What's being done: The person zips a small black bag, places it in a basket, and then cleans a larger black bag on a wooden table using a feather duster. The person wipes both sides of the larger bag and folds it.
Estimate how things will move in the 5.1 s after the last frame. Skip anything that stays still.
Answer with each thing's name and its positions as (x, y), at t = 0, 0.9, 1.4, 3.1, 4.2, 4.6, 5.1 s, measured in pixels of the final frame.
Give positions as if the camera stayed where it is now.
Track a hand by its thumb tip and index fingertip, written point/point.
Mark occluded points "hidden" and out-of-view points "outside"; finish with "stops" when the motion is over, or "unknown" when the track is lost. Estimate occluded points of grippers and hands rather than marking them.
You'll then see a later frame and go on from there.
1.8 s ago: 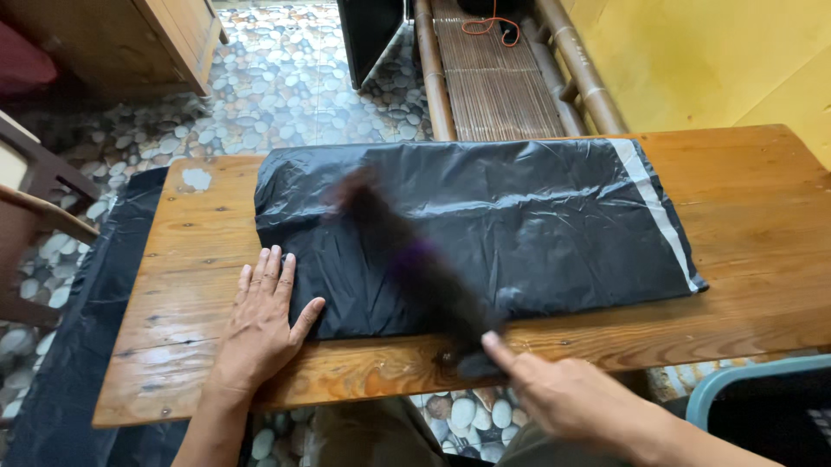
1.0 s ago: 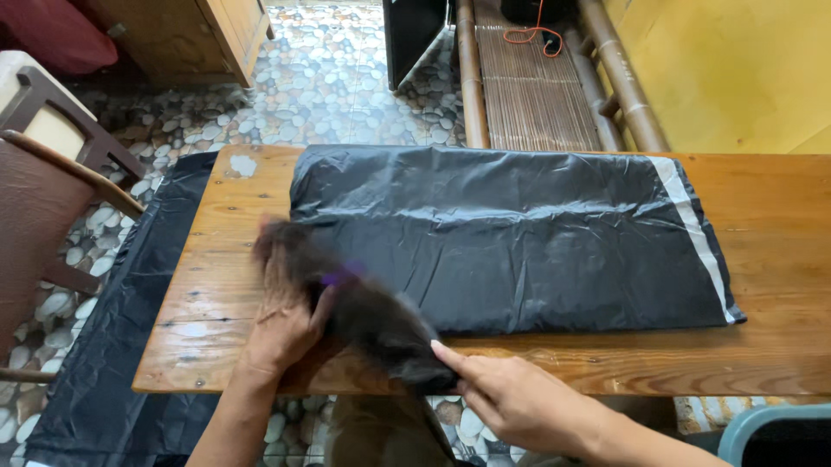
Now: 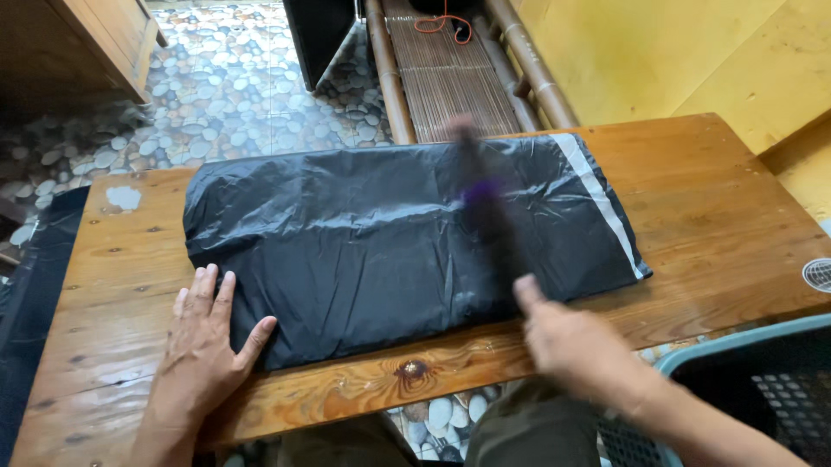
large black bag with silver stripe: (409, 249) (409, 249) (415, 266) (422, 222) (441, 240) (430, 253) (411, 264)
feather duster with green handle: (496, 240) (521, 254) (617, 261) (347, 400) (355, 374) (532, 316) (702, 247)
left hand: (269, 326)/(229, 275) (305, 380)/(288, 311) (426, 346)/(420, 312) (418, 134)/(418, 115) (417, 158)/(414, 146) (419, 189)/(404, 185) (402, 321)/(384, 291)
right hand: (538, 335)/(531, 301) (579, 335)/(576, 279) (642, 337)/(626, 326) outside/(389, 404) (409, 463)/(385, 411) (555, 366)/(549, 376) (681, 322)/(687, 331)

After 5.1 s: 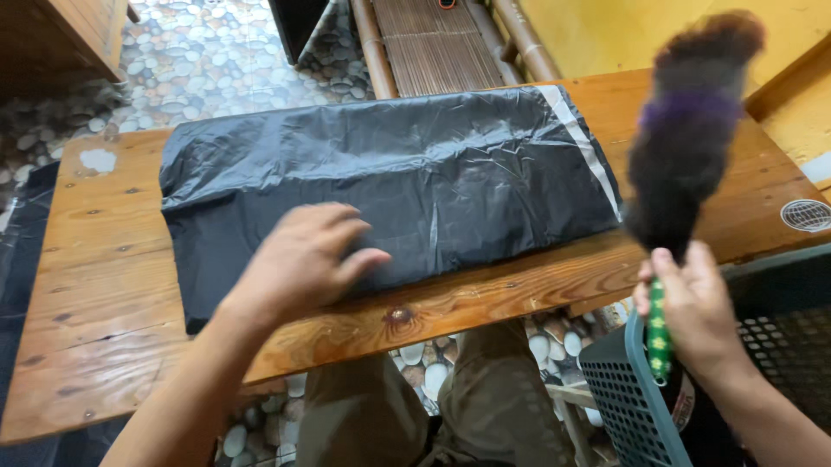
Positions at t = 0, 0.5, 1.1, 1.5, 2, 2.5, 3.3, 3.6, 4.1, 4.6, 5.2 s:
large black bag with silver stripe: (390, 197) (399, 198) (399, 198) (405, 198) (401, 201) (415, 198) (418, 219) (414, 223) (407, 215) (356, 5) (422, 213)
feather duster with green handle: (675, 175) (295, 280) (675, 143) (685, 128) stops
left hand: (385, 259)/(366, 234) (234, 243)/(196, 210) (237, 244)/(200, 213) (207, 192)/(159, 192) (224, 175)/(180, 206) (211, 169)/(189, 183) (208, 201)/(219, 197) (208, 219)/(214, 215) (205, 211)/(198, 199) (108, 96)/(71, 79) (166, 276)/(214, 253)
right hand: (655, 252)/(661, 260) (367, 367)/(352, 309) (686, 205)/(695, 177) (706, 180)/(709, 161) (595, 126)/(610, 125) (574, 138)/(571, 135) (590, 121)/(574, 135) (590, 141)/(575, 141) (576, 153)/(565, 139) (670, 76)/(649, 59) (682, 173)/(727, 148)

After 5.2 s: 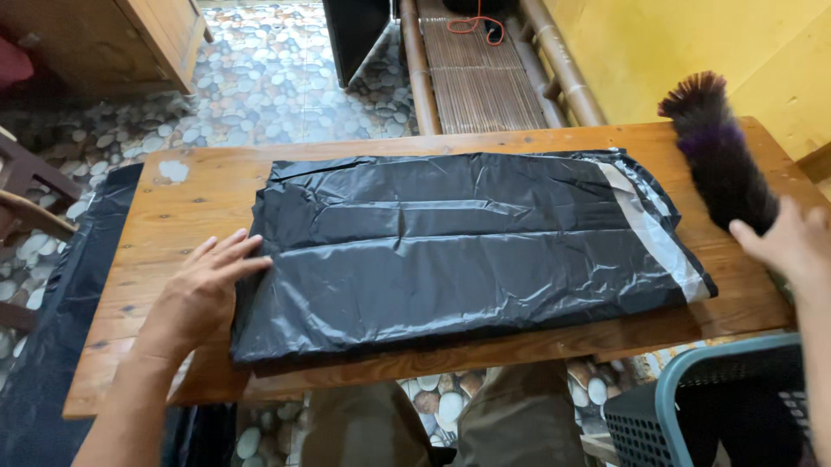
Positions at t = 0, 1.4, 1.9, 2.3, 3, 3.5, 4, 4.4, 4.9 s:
feather duster with green handle: (734, 185) (626, 227) (420, 279) (409, 319) (437, 313) (706, 206) (746, 186) (736, 178) (736, 178)
left hand: (225, 281)/(269, 265) (290, 299)/(284, 262) (298, 314)/(264, 249) (300, 310)/(271, 250) (299, 313)/(277, 258) (297, 312)/(277, 258) (278, 305)/(268, 260) (239, 323)/(262, 293) (222, 326)/(264, 294)
right hand: (732, 227)/(784, 206) (661, 332)/(655, 318) (506, 363)/(485, 312) (511, 403)/(481, 350) (535, 412)/(504, 358) (722, 283)/(726, 253) (762, 243)/(766, 220) (681, 263)/(677, 219) (592, 306)/(531, 271)

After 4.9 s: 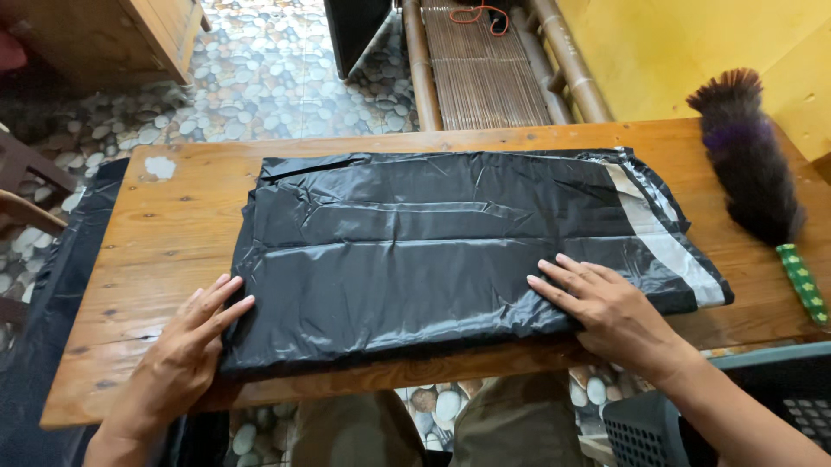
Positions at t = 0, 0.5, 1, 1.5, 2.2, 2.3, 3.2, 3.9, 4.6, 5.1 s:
large black bag with silver stripe: (467, 257) (455, 249) (450, 233) (465, 208) (456, 208) (450, 211) (457, 209) stops
left hand: (208, 334)/(252, 301) (242, 356)/(228, 268) (259, 253)/(250, 263) (268, 212)/(272, 226) (320, 203)/(293, 151) (366, 195)/(353, 153) (355, 203)/(322, 175) (318, 201)/(289, 176) (321, 208)/(291, 177) (322, 208)/(291, 178)
right hand: (596, 318)/(532, 280) (619, 285)/(541, 267) (586, 250)/(593, 259) (658, 177)/(679, 160) (502, 194)/(508, 157) (446, 222)/(450, 180) (576, 179)/(591, 154) (580, 169)/(590, 151) (505, 197)/(506, 166) (659, 170)/(672, 155)

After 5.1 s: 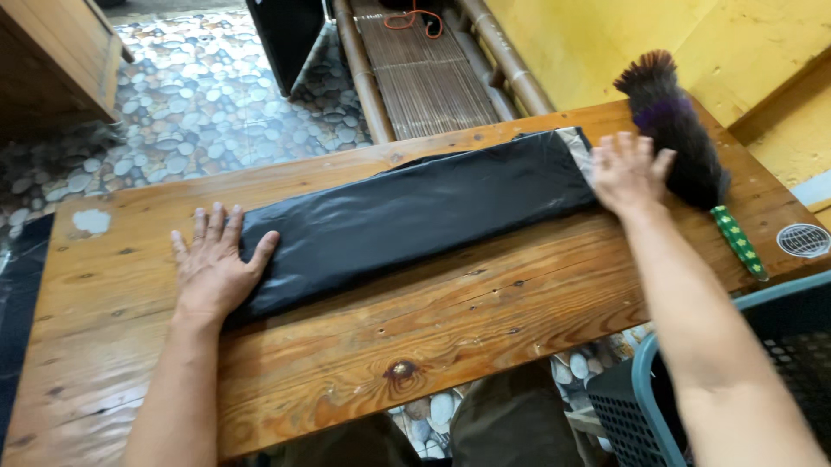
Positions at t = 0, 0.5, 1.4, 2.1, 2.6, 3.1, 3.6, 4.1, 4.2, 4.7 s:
feather duster with green handle: (695, 163) (692, 161) (301, 322) (519, 214) (493, 214) (693, 155) (634, 127) stops
left hand: (275, 238)/(238, 211) (245, 235)/(214, 207) (206, 219)/(184, 196) (241, 233)/(234, 211) (264, 247)/(231, 215) (264, 249)/(233, 215) (347, 220)/(317, 184) (326, 222)/(299, 191) (299, 226)/(270, 199) (261, 229)/(236, 202)
right hand: (596, 152)/(606, 136) (706, 199)/(722, 215) (386, 397)/(361, 339) (546, 303)/(553, 262) (556, 290)/(547, 249) (708, 207)/(713, 185) (490, 173)/(488, 139) (508, 166)/(514, 142) (507, 164)/(512, 140) (495, 151)/(500, 122)

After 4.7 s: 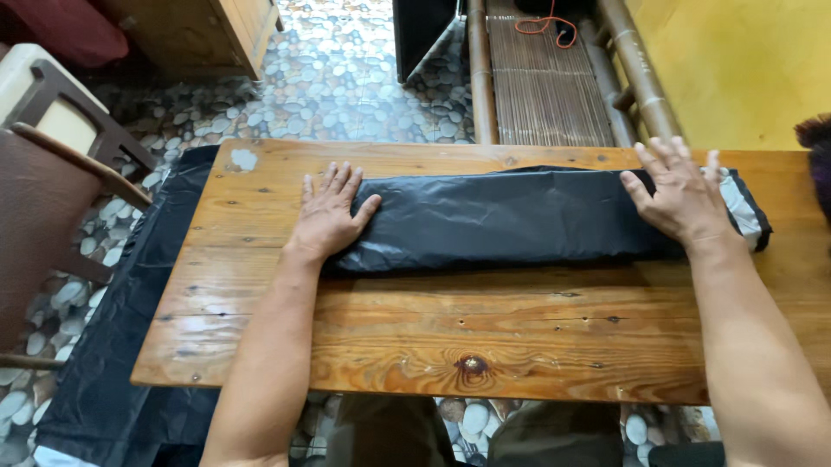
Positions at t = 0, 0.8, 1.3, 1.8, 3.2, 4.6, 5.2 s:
large black bag with silver stripe: (532, 221) (532, 221) (532, 221) (532, 221) (532, 221) (573, 232) (585, 231)
left hand: (378, 199)/(360, 170) (473, 177)/(444, 176) (482, 174)/(445, 175) (479, 180)/(446, 159) (401, 180)/(392, 166) (329, 232)/(324, 236) (356, 217)/(335, 212)
right hand: (624, 176)/(636, 148) (584, 178)/(604, 177) (585, 175)/(607, 182) (503, 207)/(504, 175) (401, 217)/(407, 183) (390, 225)/(395, 194) (391, 226)/(390, 192)

